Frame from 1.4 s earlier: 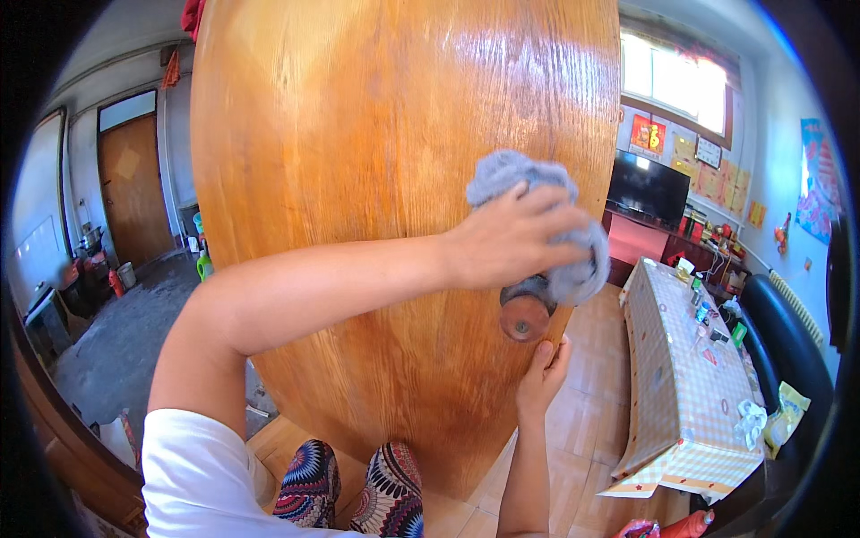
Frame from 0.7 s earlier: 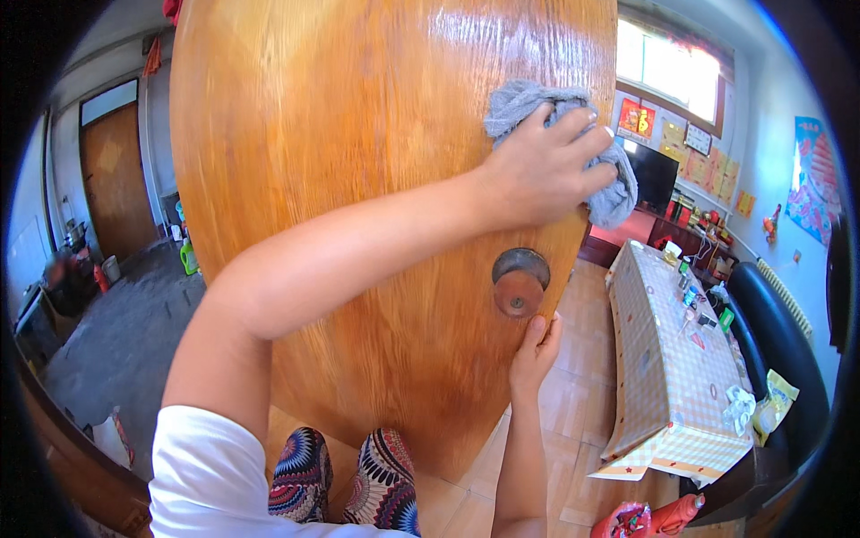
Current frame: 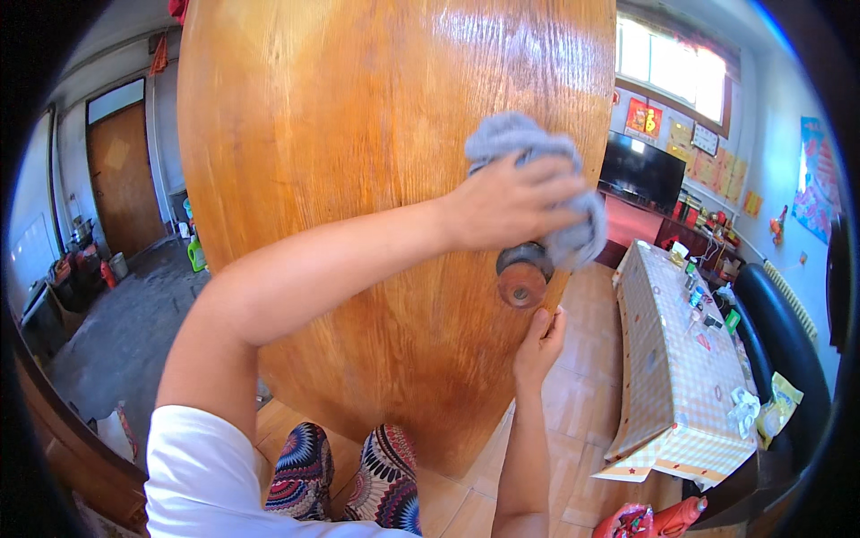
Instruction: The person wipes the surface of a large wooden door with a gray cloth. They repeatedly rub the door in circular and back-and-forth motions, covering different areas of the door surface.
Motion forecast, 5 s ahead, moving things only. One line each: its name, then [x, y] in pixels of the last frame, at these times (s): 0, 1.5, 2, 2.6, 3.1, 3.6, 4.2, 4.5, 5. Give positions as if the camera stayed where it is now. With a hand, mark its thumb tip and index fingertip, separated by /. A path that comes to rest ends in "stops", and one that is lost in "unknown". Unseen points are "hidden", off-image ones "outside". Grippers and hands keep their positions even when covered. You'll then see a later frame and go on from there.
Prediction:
gray cloth: [537, 178] [400, 262] [390, 314] [547, 14] [581, 27] [616, 38] [593, 70] [571, 43] [607, 20]
left hand: [546, 206]/[583, 207] [407, 287]/[426, 275] [373, 307]/[400, 295] [362, 370]/[351, 332] unknown
right hand: [541, 308]/[540, 303] [552, 309]/[568, 300] [366, 355]/[384, 305] [539, 49]/[535, 13] [587, 48]/[554, 19] [617, 49]/[593, 12] [613, 92]/[570, 49] [585, 69]/[549, 28] [601, 18]/outside

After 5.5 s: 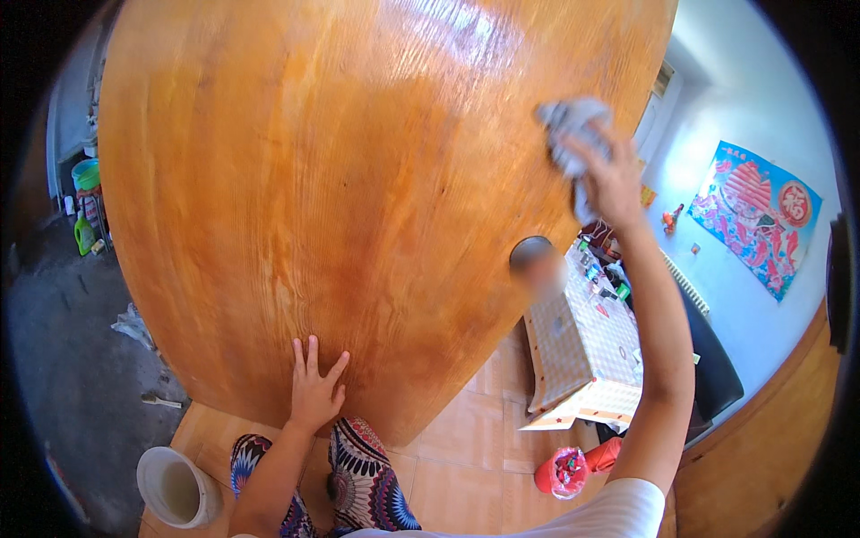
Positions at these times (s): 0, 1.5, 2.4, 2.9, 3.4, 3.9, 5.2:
gray cloth: [578, 145] [587, 178] [583, 44] [540, 21] [439, 110] [409, 181] [441, 242]
right hand: [587, 164]/[563, 138] [593, 196]/[572, 169] [586, 44]/[585, 10] [537, 21]/outside [462, 121]/[420, 90] [416, 213]/[387, 182] [459, 261]/[425, 238]

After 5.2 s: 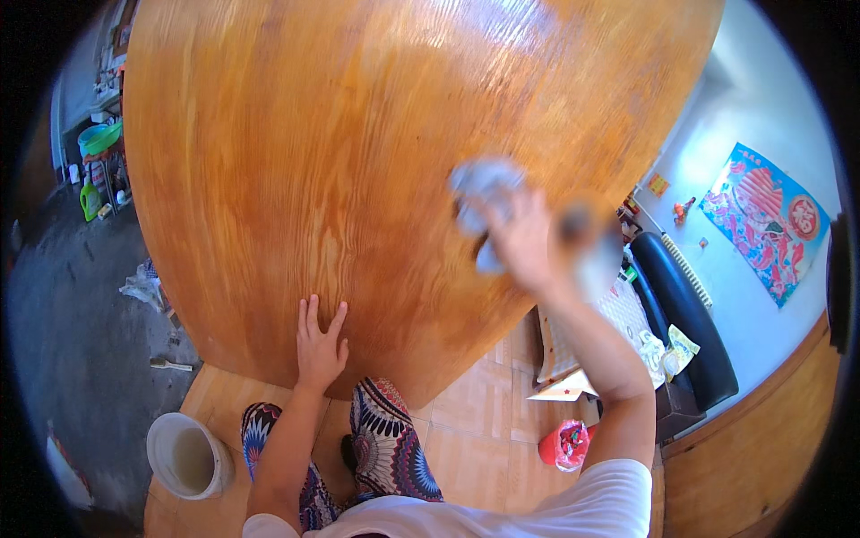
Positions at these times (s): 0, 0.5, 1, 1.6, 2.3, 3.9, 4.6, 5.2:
gray cloth: [486, 202] [593, 130] [558, 179] [479, 292] [446, 248] [459, 312] [537, 274] [505, 262]
right hand: [500, 221]/[472, 196] [594, 139]/[597, 106] [559, 206]/[561, 166] [481, 307]/[473, 280] [458, 259]/[438, 238] [466, 322]/[457, 302] [536, 280]/[555, 255] [487, 287]/[499, 258]

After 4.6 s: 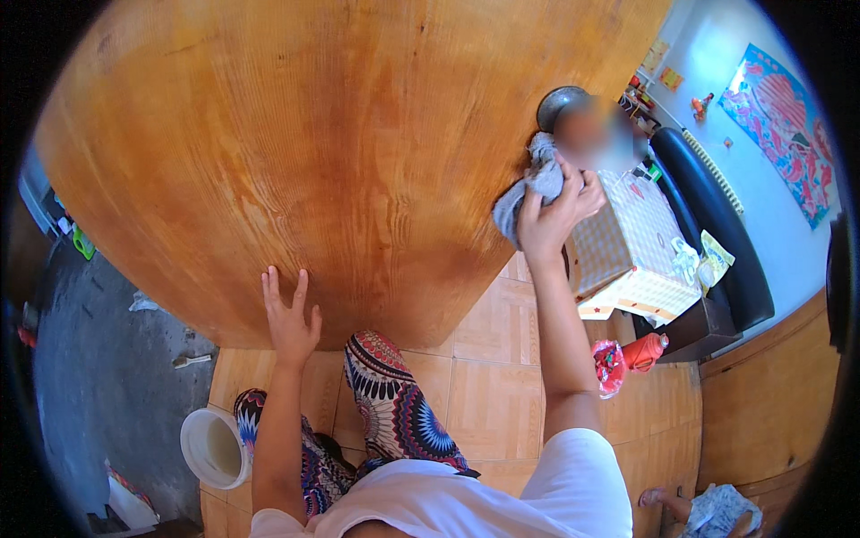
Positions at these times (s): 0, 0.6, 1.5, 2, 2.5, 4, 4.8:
gray cloth: [532, 188] [486, 178] [357, 233] [373, 211] [394, 190] [213, 129] hidden
left hand: [311, 306]/[305, 271] [308, 311]/[303, 274] [288, 297]/[261, 287] [295, 284]/[269, 278] [298, 284]/[273, 277] [307, 282]/[279, 272] [300, 280]/[271, 266]
right hand: [533, 196]/[552, 162] [470, 213]/[475, 175] [374, 238]/[348, 229] [395, 202]/[368, 189] [421, 186]/[387, 169] [228, 103]/[195, 110] unknown

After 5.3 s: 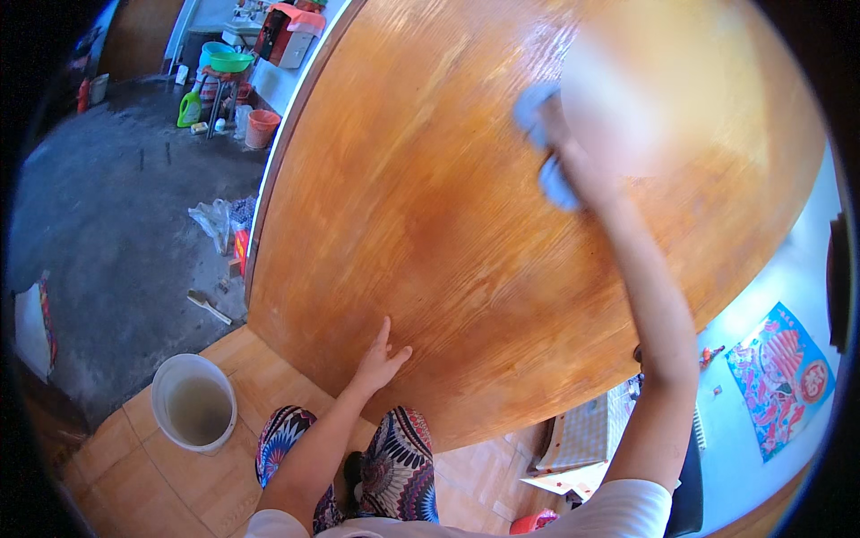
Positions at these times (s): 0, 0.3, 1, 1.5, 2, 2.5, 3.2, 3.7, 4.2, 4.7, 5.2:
gray cloth: [548, 137] [543, 101] [470, 137] [556, 52] [498, 147] [392, 196] [361, 221] [459, 140] [435, 196] [360, 294] [365, 144]
left hand: [411, 349]/[383, 317] [411, 349]/[383, 318] [405, 351]/[377, 322] [403, 351]/[375, 322] [406, 352]/[382, 326] [395, 353]/[382, 336] [400, 352]/[390, 338] [402, 348]/[397, 335] [380, 332]/[380, 326] [363, 315]/[351, 308] [399, 162]/[379, 140]
right hand: [564, 134]/[548, 110] [548, 124]/[543, 90] [441, 155]/[454, 124] [539, 47]/[543, 22] [504, 144]/[490, 124] [384, 210]/[378, 197] [361, 233]/[359, 220] [449, 154]/[436, 132] [431, 209]/[415, 192] [364, 303]/[355, 289] [591, 384]/[604, 378]

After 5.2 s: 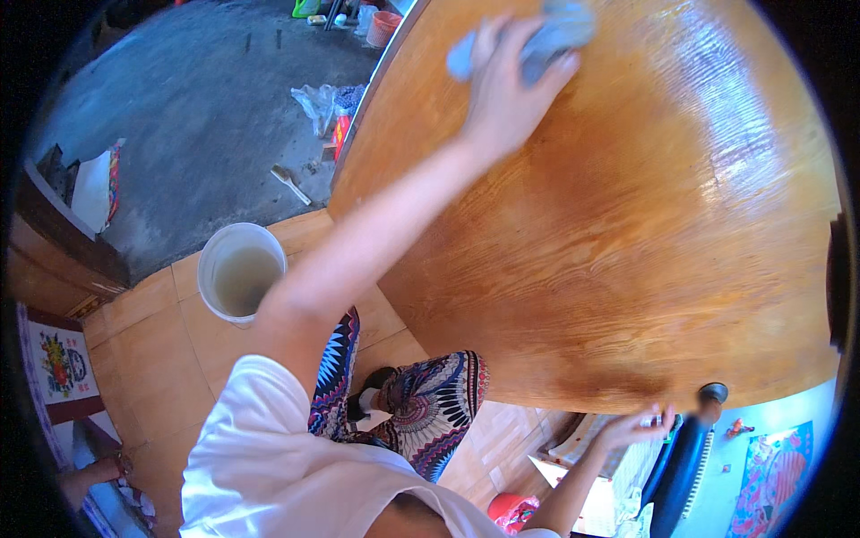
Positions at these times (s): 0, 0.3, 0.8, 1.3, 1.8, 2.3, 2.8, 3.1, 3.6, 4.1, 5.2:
gray cloth: [527, 42] [503, 49] [500, 115] [425, 145] [559, 61] [473, 196] [479, 243] [538, 185] [441, 231] [597, 147] [530, 296]
left hand: [564, 76]/[545, 43] [522, 81]/[519, 55] [511, 132]/[505, 108] [439, 158]/[428, 140] [576, 86]/[575, 52] [490, 213]/[481, 187] [485, 255]/[492, 234] [536, 203]/[546, 179] [445, 241]/[438, 212] [585, 174]/[605, 154] [528, 309]/[542, 312]
right hand: [654, 409]/[667, 409] [664, 440]/[663, 423] [665, 421]/[660, 404] [663, 424]/[657, 409] [660, 422]/[657, 409] [656, 420]/[655, 409] [658, 420]/[655, 405] [657, 417]/[654, 403] [656, 418]/[654, 404] [655, 420]/[654, 405] [647, 410]/[648, 397]

